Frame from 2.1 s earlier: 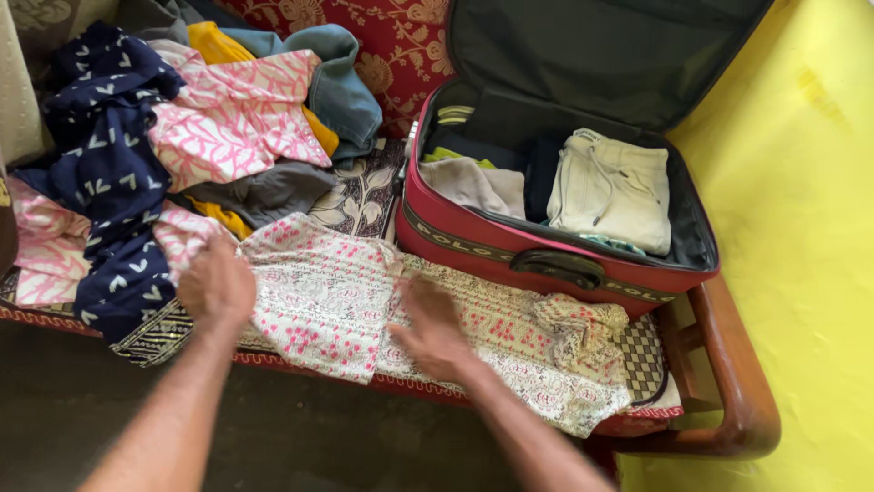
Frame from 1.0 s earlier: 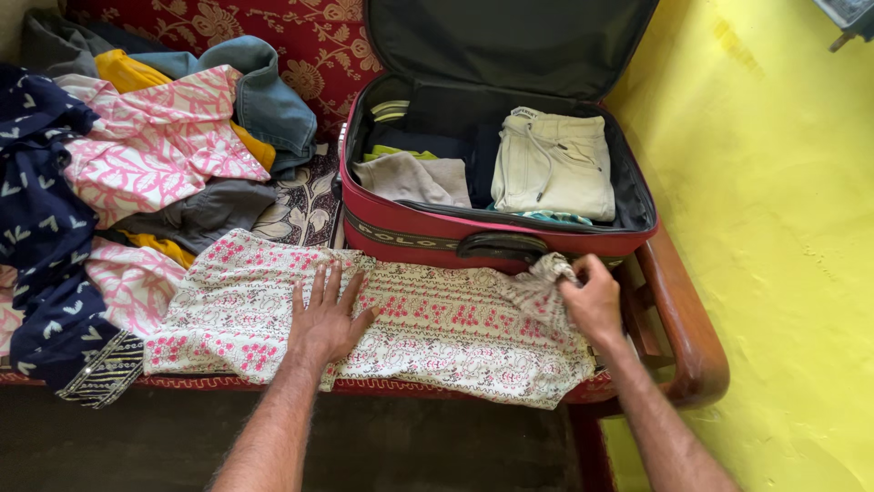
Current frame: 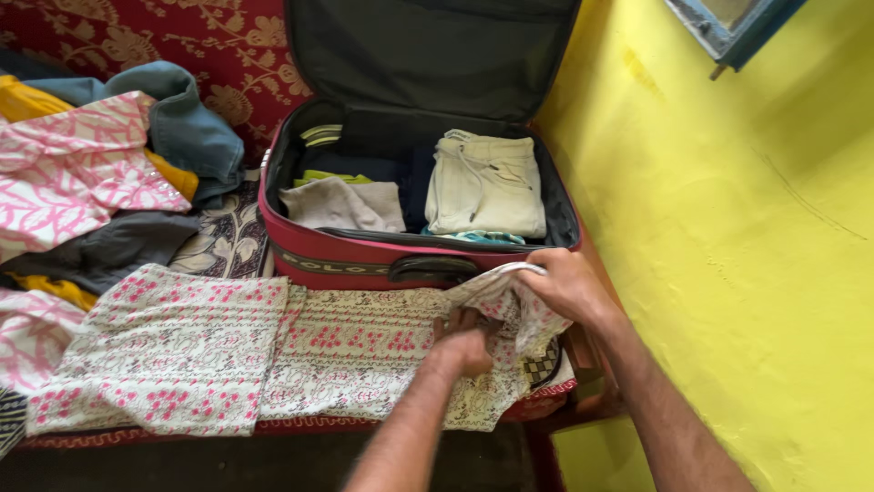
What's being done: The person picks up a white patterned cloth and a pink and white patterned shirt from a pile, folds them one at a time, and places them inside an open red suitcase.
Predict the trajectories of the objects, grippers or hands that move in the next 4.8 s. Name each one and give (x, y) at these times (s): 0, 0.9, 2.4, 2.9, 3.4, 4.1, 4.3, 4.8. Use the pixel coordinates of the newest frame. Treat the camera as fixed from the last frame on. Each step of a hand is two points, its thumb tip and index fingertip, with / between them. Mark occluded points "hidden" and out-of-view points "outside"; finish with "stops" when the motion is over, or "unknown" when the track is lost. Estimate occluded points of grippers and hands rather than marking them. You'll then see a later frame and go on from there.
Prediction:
white patterned cloth with pink flowers: (314, 353) (274, 352) (297, 353) (288, 356) (293, 349) (300, 350) (301, 343) (305, 351)
left hand: (497, 355)/(503, 324) (334, 320)/(329, 324) (380, 323)/(347, 304) (341, 322)/(317, 333) (364, 324)/(356, 311) (423, 351)/(418, 311) stops
right hand: (519, 270)/(526, 267) (467, 361)/(479, 322) (460, 320)/(461, 314) (450, 338)/(459, 309) (434, 341)/(441, 315) (445, 336)/(461, 305) (483, 320)/(514, 312) (475, 307)/(478, 308)

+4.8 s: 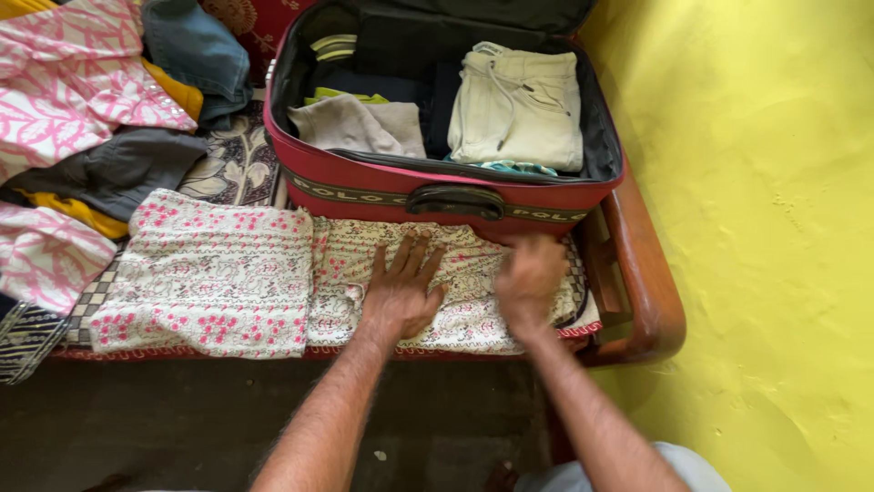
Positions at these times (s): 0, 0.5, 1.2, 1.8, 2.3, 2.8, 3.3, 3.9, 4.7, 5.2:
white patterned cloth with pink flowers: (325, 283) (335, 287) (330, 296) (341, 291) (392, 294) (407, 296) (399, 294) (334, 291) (338, 300) (384, 302)
left hand: (443, 285)/(439, 246) (303, 234)/(301, 224) (100, 293)/(69, 314) (146, 269)/(128, 268) (282, 253)/(286, 237) (322, 278)/(289, 233) (241, 249)/(235, 260) (230, 253)/(156, 235) (223, 298)/(221, 275) (294, 273)/(262, 208)
right hand: (506, 247)/(509, 248) (397, 279)/(418, 236) (278, 290)/(298, 249) (218, 318)/(245, 263) (324, 216)/(302, 230) (340, 237)/(360, 230) (318, 254)/(336, 222) (339, 284)/(352, 240) (277, 312)/(286, 261) (343, 245)/(328, 249)

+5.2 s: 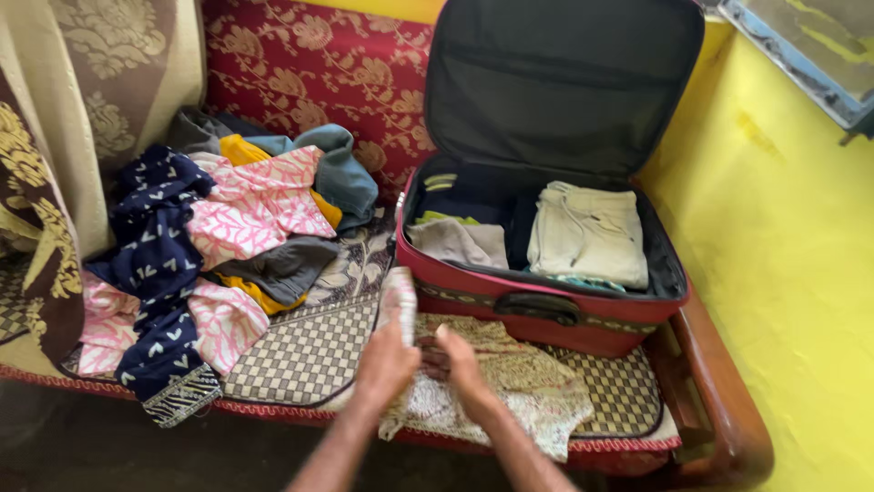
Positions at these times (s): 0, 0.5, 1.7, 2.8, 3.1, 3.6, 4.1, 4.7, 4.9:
white patterned cloth with pink flowers: (471, 383) (481, 381) (476, 380) (497, 400) (492, 391) (496, 409) (528, 399) (512, 390) (517, 390)
left hand: (404, 348)/(387, 296) (464, 378)/(466, 378) (427, 355)/(423, 355) (499, 396)/(446, 354) (491, 380)/(460, 379) (508, 380)/(522, 356) (483, 364)/(469, 371) (441, 366)/(436, 375) (463, 352)/(446, 375)
right hand: (443, 329)/(427, 334) (483, 355)/(470, 363) (438, 367)/(455, 332) (515, 357)/(525, 361) (498, 362)/(514, 359) (526, 375)/(587, 311) (555, 376)/(561, 391) (560, 354)/(594, 359) (561, 361)/(590, 360)

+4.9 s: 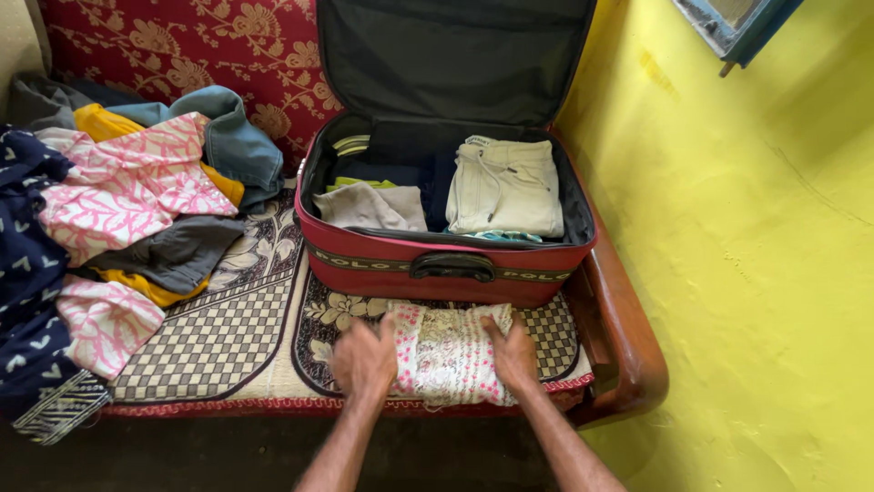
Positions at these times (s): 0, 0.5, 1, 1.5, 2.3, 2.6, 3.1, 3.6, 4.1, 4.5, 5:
white patterned cloth with pink flowers: (445, 353) (451, 352) (449, 348) (452, 355) (461, 351) (454, 347) (457, 342) (456, 343) (455, 347) (461, 347) (468, 348)
left hand: (388, 323)/(374, 348) (393, 310)/(371, 347) (395, 343)/(392, 351) (402, 330)/(379, 357) (410, 383)/(406, 382) (388, 377)/(388, 379) (407, 358)/(398, 342) (362, 354)/(366, 350) (361, 353)/(358, 358) (406, 320)/(394, 326) (480, 339)/(477, 320)
right hand: (484, 319)/(514, 314) (496, 314)/(525, 316) (493, 329)/(525, 326) (499, 323)/(524, 315) (512, 316)/(534, 313) (508, 316)/(527, 305) (508, 309)/(523, 308) (513, 321)/(515, 334) (509, 319)/(522, 313) stops

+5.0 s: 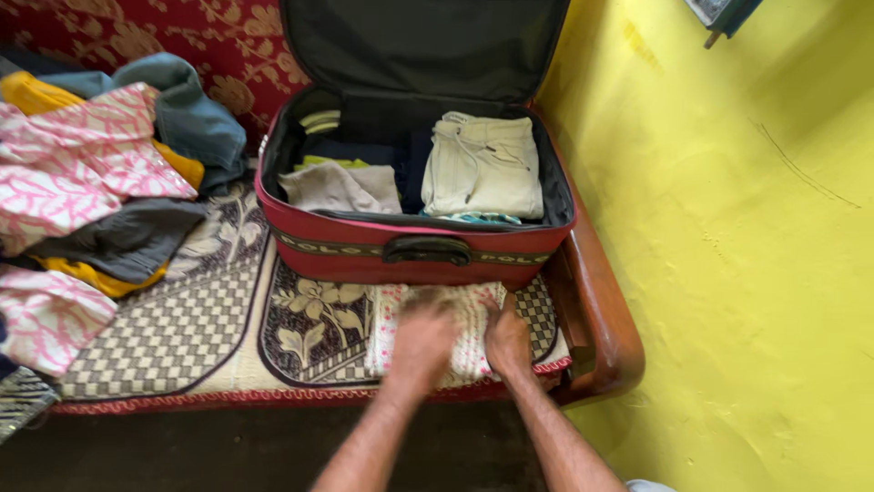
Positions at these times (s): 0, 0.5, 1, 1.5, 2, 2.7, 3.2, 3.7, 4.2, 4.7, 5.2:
white patterned cloth with pink flowers: (444, 331) (447, 326) (438, 319) (433, 328) (445, 285) (482, 184) stops
left hand: (455, 321)/(453, 302) (420, 294)/(371, 279) (398, 283)/(369, 272) (419, 325)/(395, 291) (414, 301)/(438, 277) (447, 186)/(432, 172) (451, 200)/(424, 179) (468, 199)/(460, 168) (449, 210)/(451, 166) (461, 207)/(448, 157) (466, 212)/(459, 170)
right hand: (490, 301)/(506, 293) (488, 298)/(501, 291) (470, 301)/(511, 299) (459, 323)/(459, 316) (472, 260)/(466, 240) (519, 185)/(542, 166) (505, 187)/(521, 162) (482, 200)/(507, 163) (477, 217)/(510, 171) (491, 188)/(511, 161) (480, 200)/(509, 171)

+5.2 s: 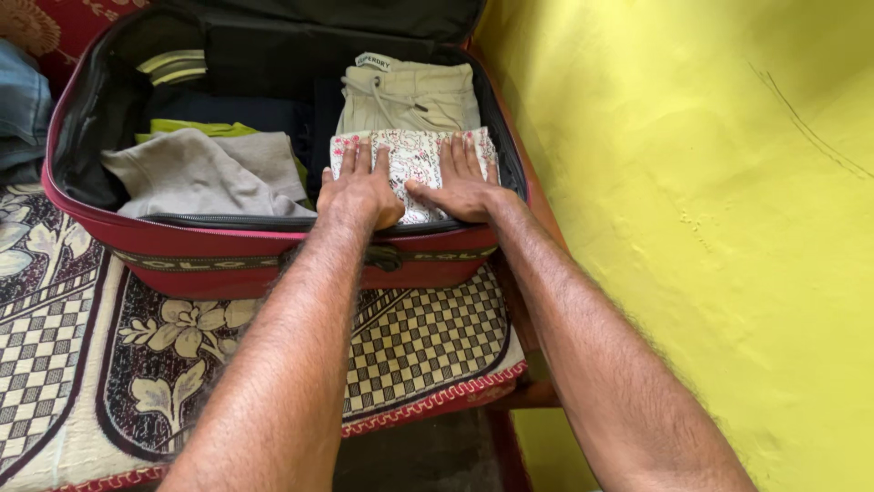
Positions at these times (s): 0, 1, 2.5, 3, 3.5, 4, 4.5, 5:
white patterned cloth with pink flowers: (412, 169) (406, 166) (410, 162) (421, 165) (438, 157) stops
left hand: (393, 204)/(380, 145) (386, 203)/(368, 152) (389, 187)/(389, 189) (386, 195)/(378, 205) outside outside outside outside
right hand: (411, 185)/(448, 140) (415, 170)/(441, 136) (431, 165)/(438, 154) (441, 158)/(442, 150) (299, 125)/(282, 97) outside outside outside

